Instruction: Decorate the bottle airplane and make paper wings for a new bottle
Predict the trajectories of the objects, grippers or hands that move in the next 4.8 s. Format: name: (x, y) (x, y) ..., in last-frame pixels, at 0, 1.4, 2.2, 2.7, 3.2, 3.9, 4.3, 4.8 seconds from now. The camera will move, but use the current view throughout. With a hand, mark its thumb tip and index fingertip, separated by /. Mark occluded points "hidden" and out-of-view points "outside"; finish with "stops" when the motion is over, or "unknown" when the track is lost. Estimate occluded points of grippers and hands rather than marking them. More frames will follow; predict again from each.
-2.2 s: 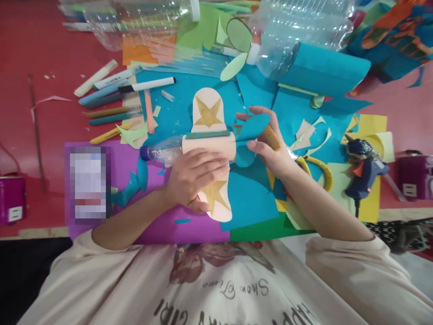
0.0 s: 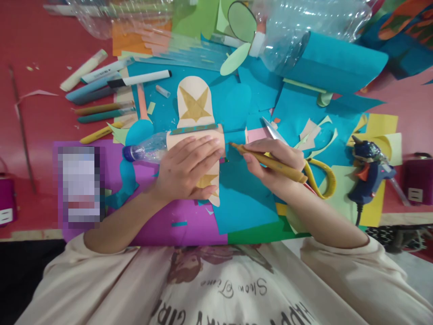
gold marker: (269, 162) (290, 151) (283, 152) (280, 155) (272, 164) (274, 171) (283, 164) (274, 159)
left hand: (220, 196)/(226, 153) (216, 182)/(225, 143) (217, 184)/(226, 139) (217, 183)/(226, 140) (217, 182)/(224, 140) (219, 184)/(224, 142) (219, 198)/(225, 157) (222, 197)/(223, 157)
right hand: (242, 156)/(240, 158) (268, 147)/(263, 139) (263, 144)/(258, 139) (257, 147)/(253, 141) (248, 158)/(245, 155) (253, 165)/(246, 161) (250, 158)/(248, 151) (245, 151)/(241, 146)

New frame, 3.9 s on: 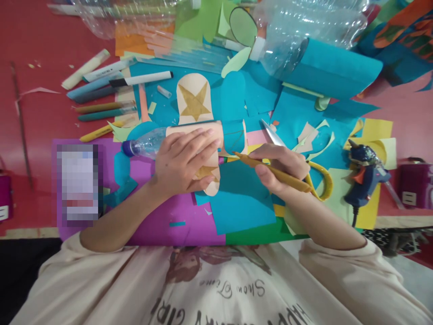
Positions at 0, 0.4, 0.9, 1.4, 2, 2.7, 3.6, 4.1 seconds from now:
gold marker: (273, 172) (281, 166) (272, 161) (270, 166) (264, 171) (260, 173) (272, 160) (276, 164)
left hand: (218, 184)/(224, 142) (218, 198)/(225, 158) (220, 197)/(222, 158) (219, 194)/(223, 157) (218, 189)/(225, 150) (219, 189)/(224, 150) (220, 192)/(224, 154) (218, 189)/(225, 151)
right hand: (251, 166)/(245, 162) (249, 159)/(247, 152) (244, 152)/(241, 147) (243, 157)/(239, 156) (239, 162)/(235, 163) (235, 165)/(234, 168) (244, 151)/(242, 145) (247, 153)/(247, 152)

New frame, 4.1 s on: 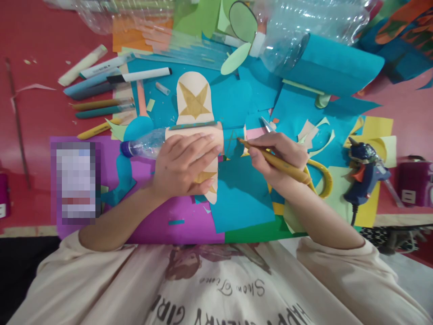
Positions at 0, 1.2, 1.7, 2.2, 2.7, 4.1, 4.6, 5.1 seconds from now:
gold marker: (275, 162) (258, 160) (257, 158) (269, 164) (275, 166) (262, 165) (274, 156) (273, 159)
right hand: (246, 151)/(246, 150) (234, 153)/(231, 147) (232, 152)/(228, 145) (241, 153)/(238, 153) (248, 152)/(249, 160) (235, 158)/(231, 155) (246, 147)/(243, 141) (242, 152)/(240, 149)

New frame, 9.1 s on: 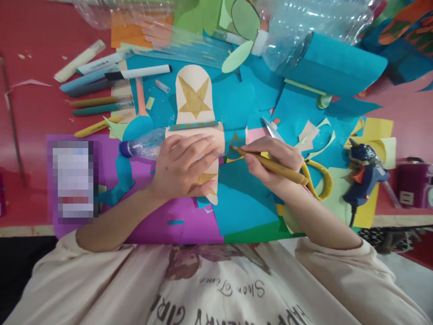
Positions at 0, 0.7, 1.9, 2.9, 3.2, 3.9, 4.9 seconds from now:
gold marker: (271, 165) (271, 165) (279, 160) (273, 158) (276, 157) (276, 160) (275, 161)
right hand: (243, 155)/(239, 156) (245, 155)/(240, 157) (251, 151)/(246, 146) (244, 151)/(241, 148) (247, 149)/(245, 144) (247, 150)/(245, 148) (246, 151)/(245, 150)

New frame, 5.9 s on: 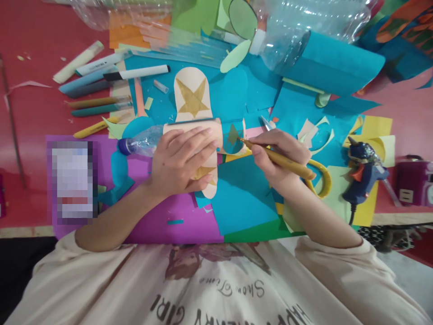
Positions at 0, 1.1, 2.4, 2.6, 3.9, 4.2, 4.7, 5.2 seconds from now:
gold marker: (279, 160) (263, 164) (264, 161) (264, 162) (272, 163) (265, 159) (265, 162) (271, 163)
right hand: (247, 150)/(245, 149) (237, 156)/(237, 155) (238, 154)/(235, 151) (238, 154)/(236, 152) (245, 155)/(244, 149) (241, 152)/(240, 148) (240, 153)/(238, 151) (243, 155)/(243, 150)

